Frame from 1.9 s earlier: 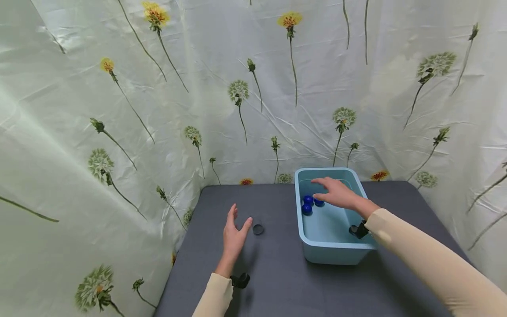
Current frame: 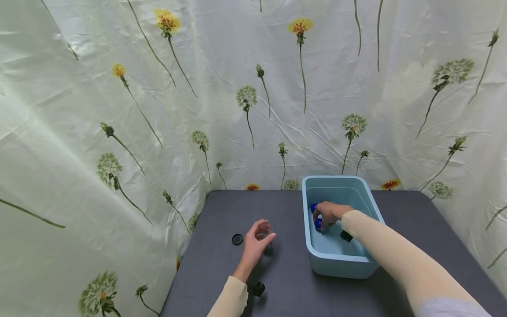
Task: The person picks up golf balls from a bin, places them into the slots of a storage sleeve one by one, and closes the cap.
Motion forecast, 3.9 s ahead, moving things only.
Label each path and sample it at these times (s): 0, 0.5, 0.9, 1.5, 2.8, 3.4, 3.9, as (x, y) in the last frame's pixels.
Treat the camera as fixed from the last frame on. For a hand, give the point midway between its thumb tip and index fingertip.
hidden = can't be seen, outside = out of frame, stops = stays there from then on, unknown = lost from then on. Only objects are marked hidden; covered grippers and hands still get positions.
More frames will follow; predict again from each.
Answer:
blue golf ball: (319, 224) (320, 217) (321, 210) (312, 209) (288, 222) (268, 242) (268, 242)
clear plastic tube sleeve: (265, 234) (266, 232) (267, 232) (269, 231) (276, 234) stops
left hand: (269, 229) (270, 227) (272, 226) (274, 226) (281, 232) stops
right hand: (317, 227) (317, 219) (318, 212) (307, 212) (284, 224) (285, 224) (290, 209)

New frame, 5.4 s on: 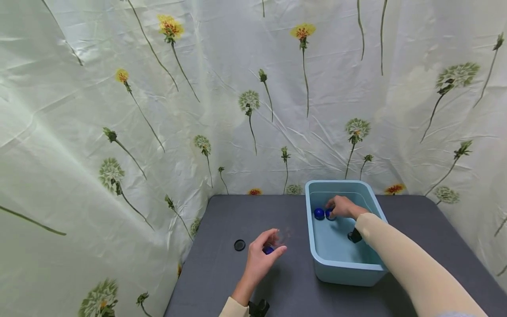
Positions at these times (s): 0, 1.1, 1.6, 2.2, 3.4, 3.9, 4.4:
blue golf ball: (330, 213) (322, 227) (320, 227) (319, 223) (320, 217) (304, 222) (292, 231)
right hand: (328, 214) (319, 229) (318, 229) (317, 227) (316, 219) (299, 226) (287, 234)

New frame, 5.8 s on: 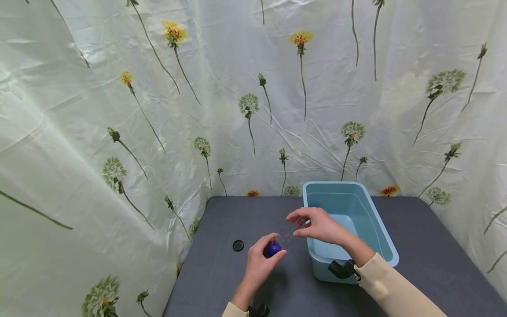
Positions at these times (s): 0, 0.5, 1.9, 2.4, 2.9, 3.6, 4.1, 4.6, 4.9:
blue golf ball: (315, 213) (315, 213) (315, 213) (315, 218) (315, 226) (316, 220) (319, 214) (314, 211) (304, 217)
right hand: (289, 229) (296, 213) (311, 204) (316, 217) (311, 230) (315, 224) (314, 217) (310, 214) (300, 220)

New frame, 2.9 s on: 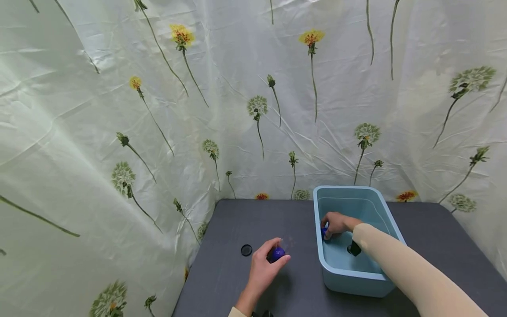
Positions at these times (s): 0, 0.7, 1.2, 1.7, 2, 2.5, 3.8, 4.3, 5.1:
blue golf ball: (272, 258) (274, 258) (275, 259) (276, 259) (276, 259) (274, 261) (238, 275) (225, 283) (222, 285)
blue golf ball: (279, 254) (281, 254) (281, 254) (282, 255) (284, 255) (281, 256) (242, 268) (229, 276) (226, 278)
blue golf ball: (326, 232) (327, 226) (330, 221) (324, 218) (314, 224) (296, 239) (248, 259) (235, 266) (232, 268)
clear plastic tube sleeve: (281, 250) (283, 250) (284, 251) (285, 251) (286, 252) (283, 253) (244, 265) (232, 273) (229, 274)
left hand: (284, 250) (286, 250) (287, 250) (288, 250) (288, 250) (286, 252) (246, 263) (233, 270) (231, 272)
right hand: (322, 236) (325, 230) (325, 223) (320, 220) (309, 227) (291, 242) (254, 246) (243, 247) (242, 259)

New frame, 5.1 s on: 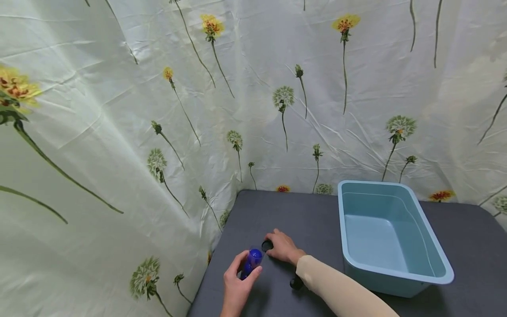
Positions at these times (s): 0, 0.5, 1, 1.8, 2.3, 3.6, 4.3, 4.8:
blue golf ball: (246, 272) (247, 270) (258, 264) (279, 262) (277, 264) (284, 264) hidden hidden
blue golf ball: (250, 266) (251, 263) (262, 257) (284, 256) (282, 259) (289, 259) hidden hidden
blue golf ball: (255, 256) (256, 253) (268, 249) (291, 250) (289, 253) (296, 253) (293, 246) hidden
clear plastic tube sleeve: (252, 262) (253, 259) (264, 255) (287, 254) (285, 256) (292, 255) (292, 247) (279, 236)
black round cap: (268, 246) (271, 243) (281, 242) (302, 241) (299, 247) (307, 248) (302, 237) (279, 223)
left hand: (254, 260) (255, 258) (267, 253) (291, 254) (290, 256) (298, 256) (297, 246) (279, 229)
right hand: (263, 249) (265, 247) (274, 245) (291, 242) (289, 250) (295, 251) (304, 240) (357, 224)

